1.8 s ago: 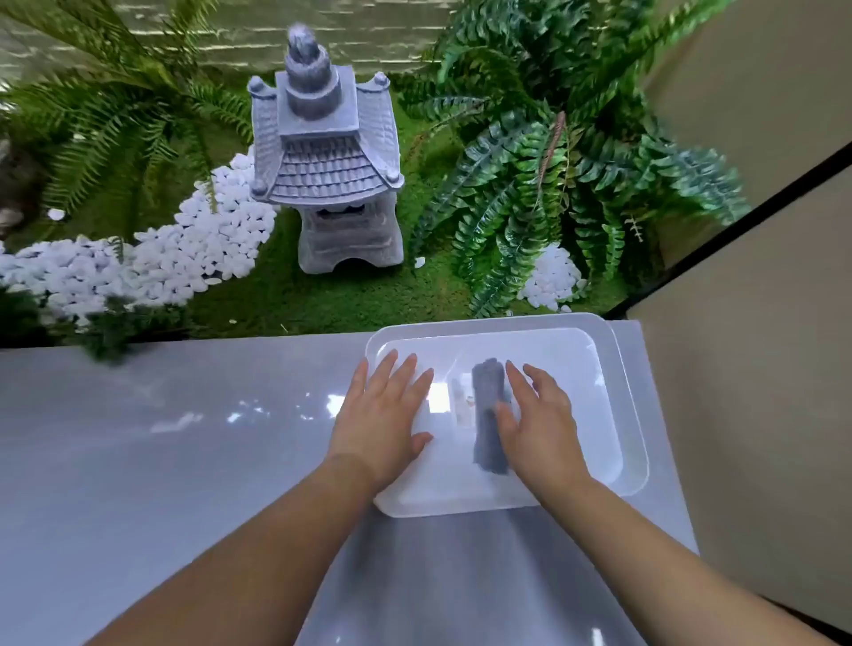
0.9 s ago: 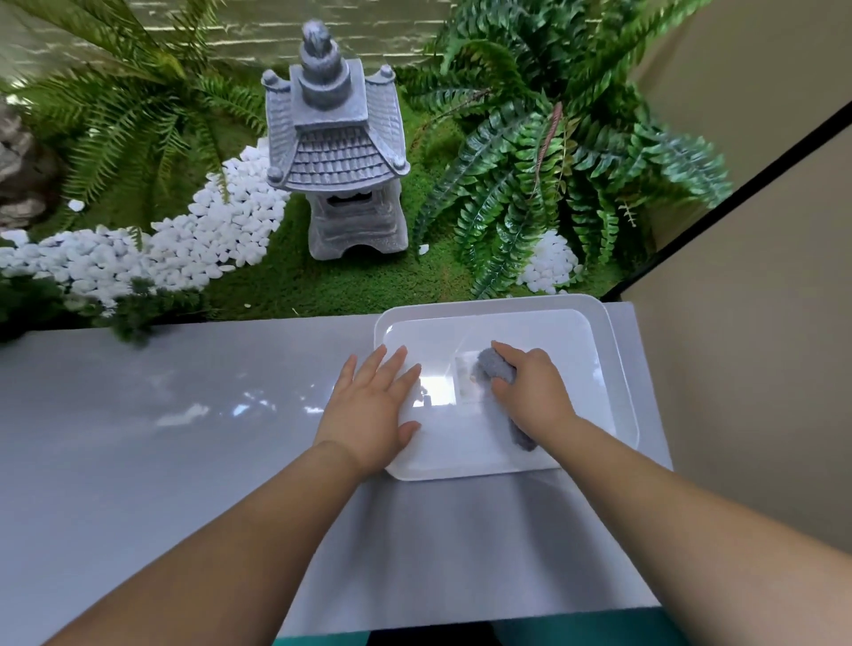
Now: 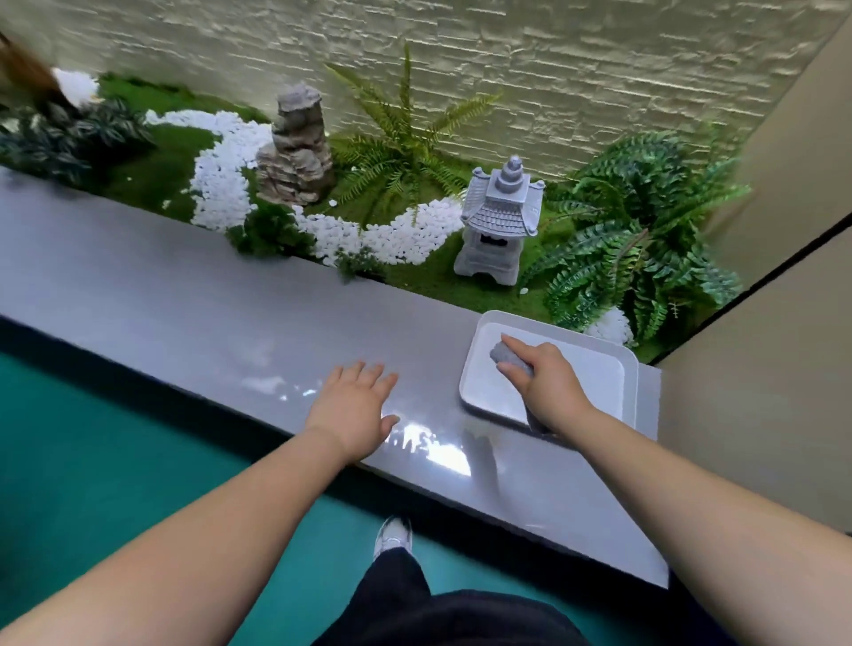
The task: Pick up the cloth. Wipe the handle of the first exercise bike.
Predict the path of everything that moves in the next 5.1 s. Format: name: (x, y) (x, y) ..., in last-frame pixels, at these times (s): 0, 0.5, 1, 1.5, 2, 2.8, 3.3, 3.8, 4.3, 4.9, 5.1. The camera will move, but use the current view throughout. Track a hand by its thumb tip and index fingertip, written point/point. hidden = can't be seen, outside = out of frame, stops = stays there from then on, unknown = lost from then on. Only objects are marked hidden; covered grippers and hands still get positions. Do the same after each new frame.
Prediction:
small grey cloth: (514, 366) (467, 481) outside outside outside hidden hidden hidden hidden hidden hidden
left hand: (398, 410)/(395, 363) (355, 588)/(328, 524) outside outside outside unknown
right hand: (503, 361)/(504, 335) (442, 470)/(435, 442) outside/(415, 594) outside outside unknown

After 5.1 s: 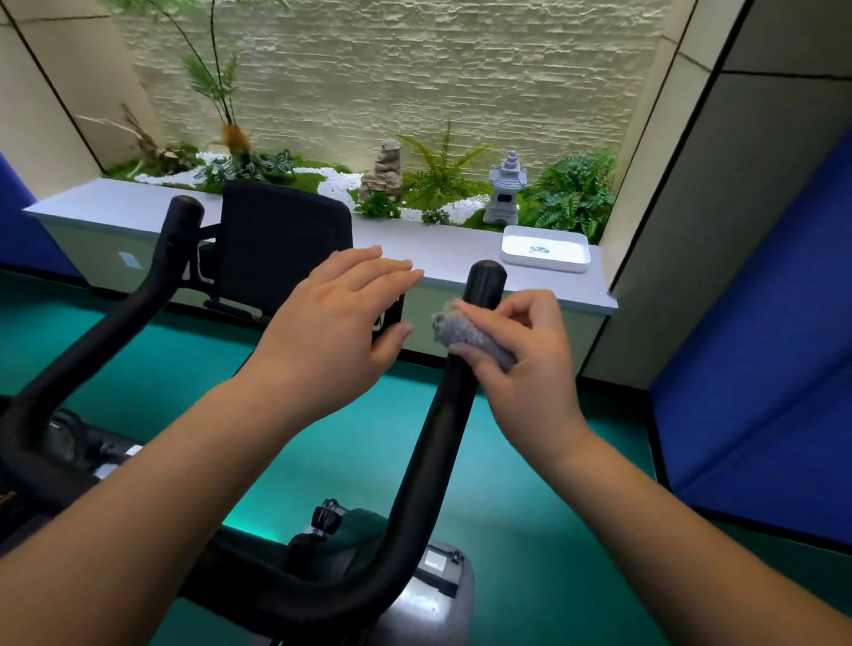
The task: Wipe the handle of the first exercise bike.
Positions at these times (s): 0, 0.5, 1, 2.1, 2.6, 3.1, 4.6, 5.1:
small grey cloth: (473, 337) (483, 315) (505, 324) (499, 357) (467, 309) (447, 317) (461, 375) (458, 387)
left hand: (406, 325)/(413, 269) (405, 327)/(412, 272) (404, 327)/(414, 275) (405, 324)/(415, 270) (405, 329)/(413, 264) (399, 328)/(410, 264) (380, 371)/(412, 294) (364, 385)/(406, 330)
right hand: (458, 339)/(464, 292) (467, 317)/(489, 270) (512, 287)/(493, 283) (511, 307)/(470, 320) (448, 318)/(459, 277) (422, 313)/(422, 302) (443, 378)/(447, 340) (436, 385)/(440, 357)

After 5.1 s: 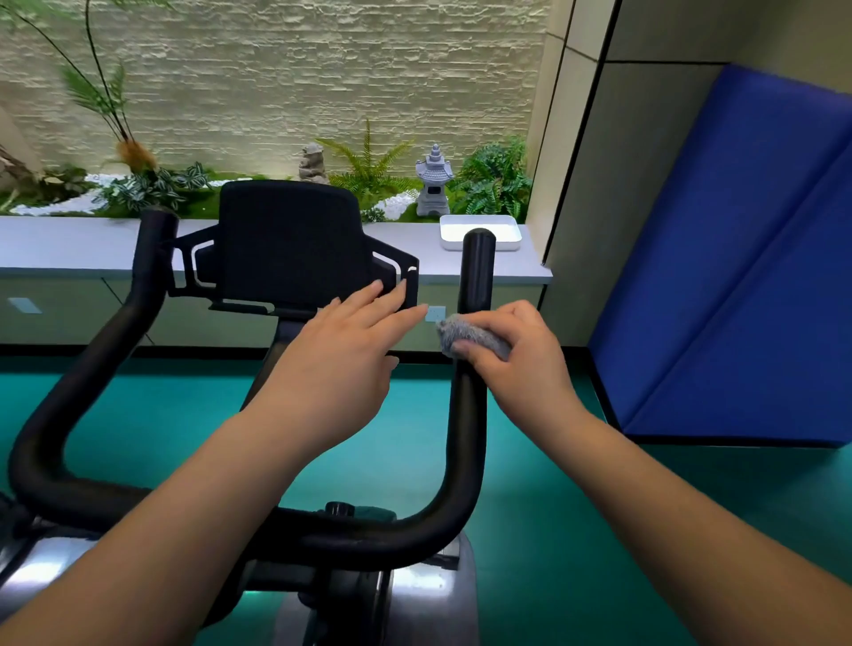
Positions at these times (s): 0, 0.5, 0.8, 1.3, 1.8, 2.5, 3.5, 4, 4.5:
small grey cloth: (474, 338) (480, 378) (476, 363) (486, 373) (490, 394) (484, 414) (452, 392) (435, 408) (426, 415)
left hand: (392, 352)/(423, 296) (306, 393)/(317, 337) (291, 407)/(300, 359) (306, 436)/(299, 403) (284, 423)/(289, 401) (271, 424)/(287, 412) (279, 440)/(290, 432) stops
right hand: (455, 340)/(453, 317) (455, 380)/(460, 367) (455, 361)/(459, 351) (465, 367)/(473, 362) (488, 377)/(492, 390) (493, 370)/(466, 380) (426, 403)/(427, 373) (419, 419)/(408, 411) (416, 429)/(433, 420)

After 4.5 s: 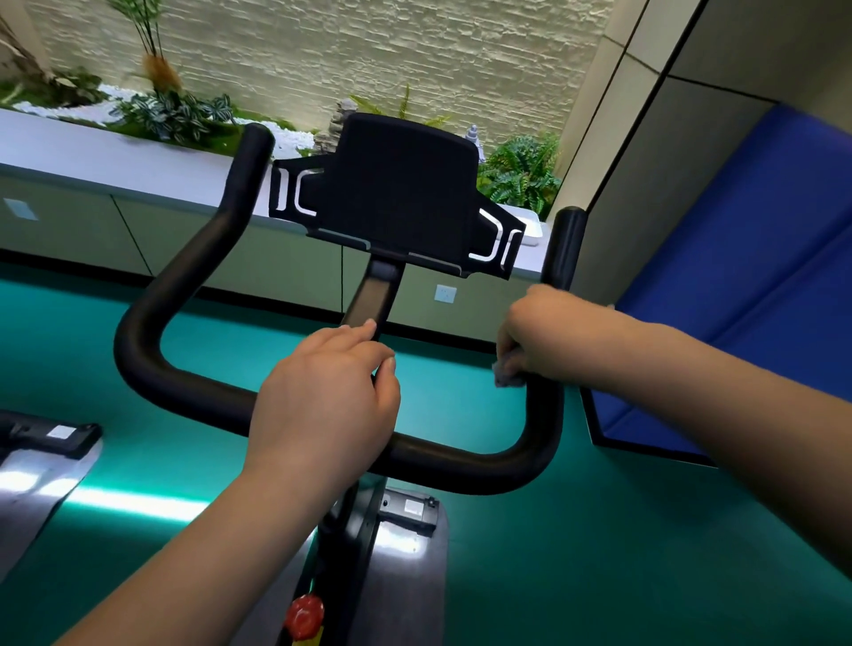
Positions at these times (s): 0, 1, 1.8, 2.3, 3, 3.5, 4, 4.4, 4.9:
small grey cloth: (507, 370) (518, 427) (472, 459) (410, 452) (436, 454) (429, 428) (457, 435) (438, 452) (555, 515)
left hand: (380, 368)/(387, 364) (364, 377)/(376, 364) (364, 377)/(376, 361) (355, 383)/(368, 360) (348, 384)/(366, 362) stops
right hand: (497, 381)/(512, 377) (503, 433)/(490, 426) (455, 470)/(462, 439) (410, 467)/(411, 448) (439, 461)/(434, 447) (420, 436)/(439, 433) (424, 443)/(436, 434) (421, 472)/(417, 445) (537, 528)/(553, 507)

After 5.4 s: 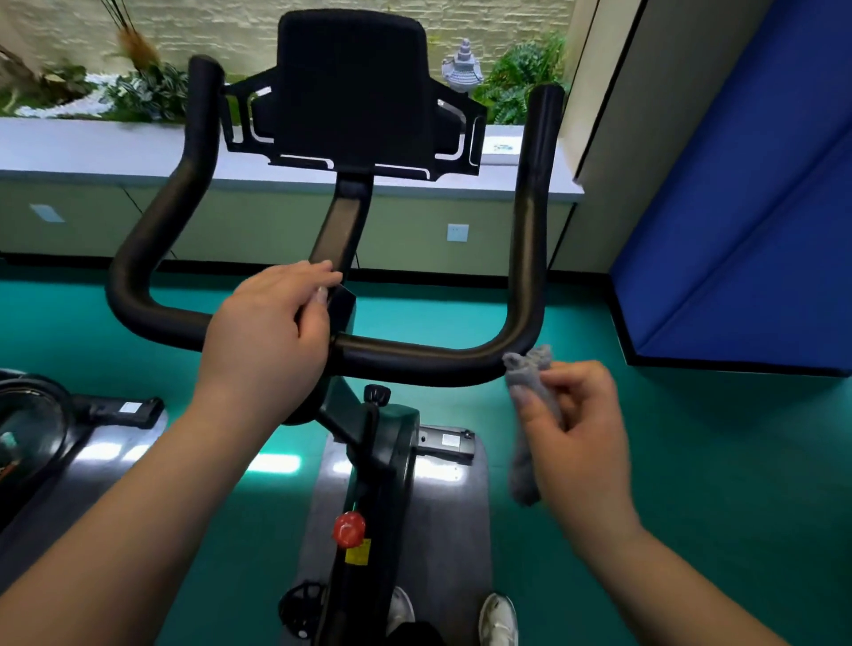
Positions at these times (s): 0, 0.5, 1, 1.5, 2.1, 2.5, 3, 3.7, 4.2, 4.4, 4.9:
small grey cloth: (527, 424) (463, 463) (418, 460) (387, 456) (425, 458) (518, 448) (536, 428) (559, 390) (562, 334) (560, 315) (563, 230)
left hand: (312, 294)/(333, 275) (314, 291)/(334, 276) (313, 293)/(335, 274) (312, 294)/(333, 277) (311, 292)/(331, 274) (322, 301)/(334, 277) (329, 302)/(335, 278) (459, 244)/(465, 150) (489, 175)/(497, 92) (495, 169)/(502, 97) (490, 173)/(507, 104)
right hand: (513, 387)/(541, 387) (455, 411)/(476, 422) (413, 402)/(421, 392) (376, 398)/(388, 381) (409, 405)/(419, 391) (503, 385)/(501, 361) (530, 363)/(517, 344) (543, 328)/(525, 311) (541, 277)/(526, 265) (537, 260)/(525, 247) (550, 171)/(542, 165)

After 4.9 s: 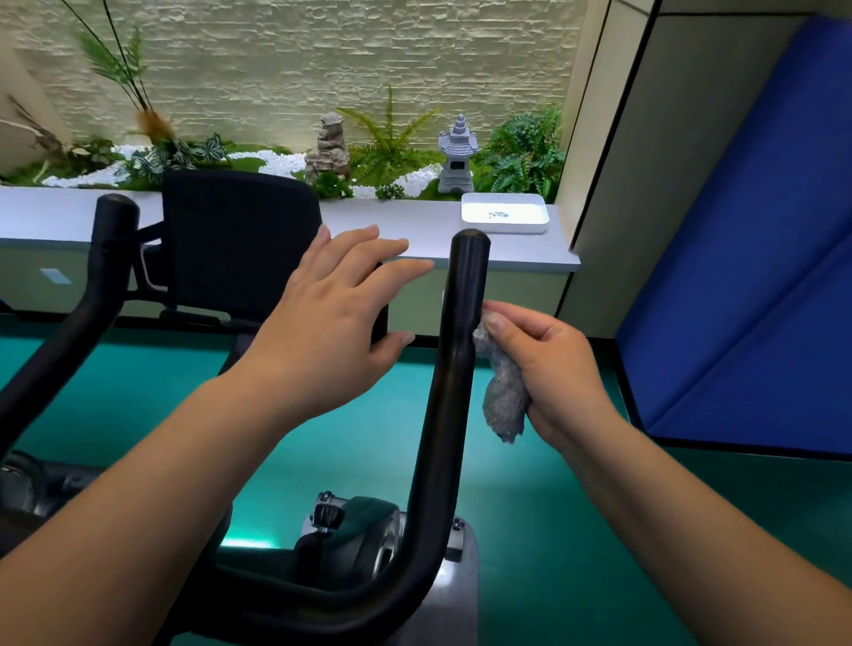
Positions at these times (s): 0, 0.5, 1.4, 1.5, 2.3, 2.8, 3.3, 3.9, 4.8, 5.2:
small grey cloth: (503, 385) (508, 317) (451, 373) (456, 378) (499, 314) (653, 349) (710, 348) (628, 270) (462, 218) (382, 216)
left hand: (408, 331)/(423, 258) (409, 331)/(427, 254) (408, 332)/(419, 238) (409, 330)/(418, 237) (409, 327)/(408, 232) (605, 369)/(609, 295) (581, 386)/(566, 340) (540, 326)/(526, 303) (439, 281)/(418, 270) (365, 271)/(344, 262)
right hand: (485, 319)/(480, 307) (494, 256)/(496, 241) (425, 375)/(422, 340) (426, 380)/(426, 345) (483, 307)/(488, 284) (634, 349)/(635, 320) (701, 347)/(692, 329) (624, 270)/(624, 269) (461, 223)/(461, 223) (381, 219)/(374, 219)

